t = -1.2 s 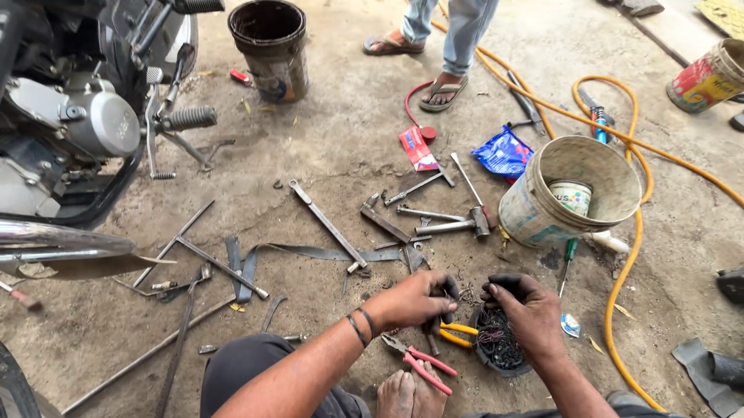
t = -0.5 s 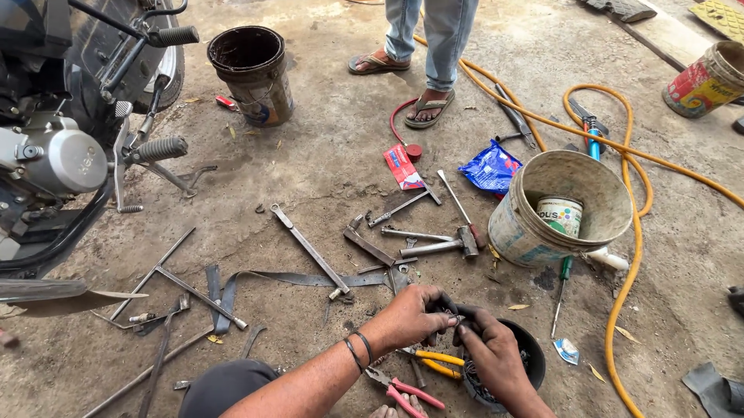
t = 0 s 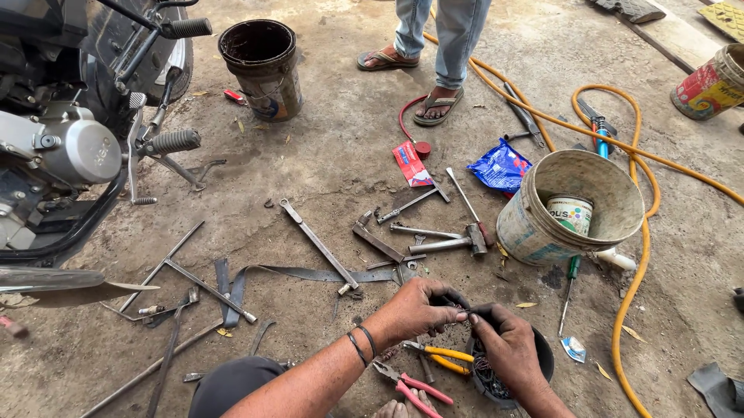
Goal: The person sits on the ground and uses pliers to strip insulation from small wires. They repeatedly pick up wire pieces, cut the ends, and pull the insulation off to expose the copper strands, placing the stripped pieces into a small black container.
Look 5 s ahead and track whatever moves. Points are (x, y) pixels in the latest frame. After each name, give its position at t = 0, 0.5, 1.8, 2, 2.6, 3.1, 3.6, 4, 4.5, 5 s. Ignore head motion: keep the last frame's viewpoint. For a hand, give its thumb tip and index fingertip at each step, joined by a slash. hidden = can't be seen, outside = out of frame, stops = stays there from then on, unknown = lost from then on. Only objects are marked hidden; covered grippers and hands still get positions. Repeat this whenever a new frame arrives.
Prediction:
small reddish copper wire piece: (468, 316) (458, 322) (471, 325) (460, 327) (486, 318) (459, 319) (463, 317) (459, 326) (463, 309) (478, 315)
left hand: (462, 317)/(465, 311) (455, 329)/(463, 320) (461, 324)/(465, 322) (451, 324)/(453, 322) (466, 337)/(466, 326) (454, 314)/(451, 304) (447, 330)/(449, 319) (450, 323)/(449, 316) (449, 308)/(447, 302) (467, 317)/(470, 293)
right hand: (475, 320)/(470, 317) (466, 330)/(469, 320) (474, 330)/(475, 327) (474, 332)/(471, 325) (491, 313)/(490, 314) (459, 347)/(461, 335) (466, 324)/(469, 319) (463, 327)/(470, 327) (460, 317)/(463, 300) (464, 310)/(483, 316)

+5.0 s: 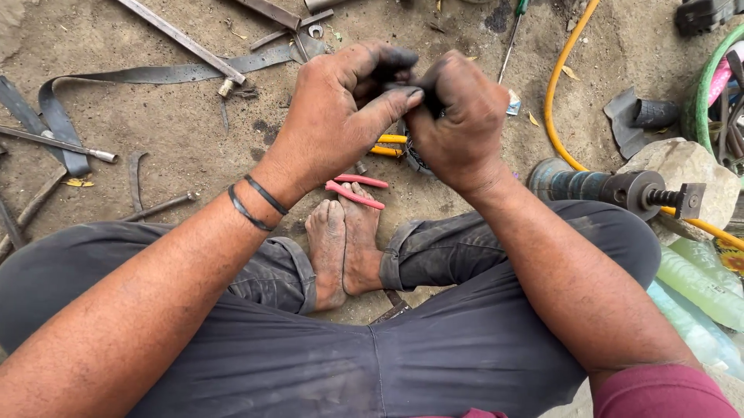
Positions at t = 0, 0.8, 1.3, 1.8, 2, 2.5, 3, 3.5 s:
small reddish copper wire piece: (418, 91) (342, 128) (307, 145) stops
short black insulated wire piece: hidden hidden (343, 82) (343, 82) (352, 76) (376, 62) (420, 46) (377, 35)
left hand: (412, 97)/(414, 56) (397, 91)/(402, 76) (266, 156)/(269, 149) (348, 116)/(345, 103) (360, 89)/(365, 67) (363, 60)/(364, 59) (405, 35)/(401, 31) (360, 29)/(363, 36)
right hand: (404, 86)/(432, 92) (392, 99)/(416, 94) (436, 83)/(444, 74) (507, 36)/(520, 38) (504, 30)/(517, 34) (489, 36)/(496, 29) (410, 83)/(417, 46) (383, 126)/(371, 109)

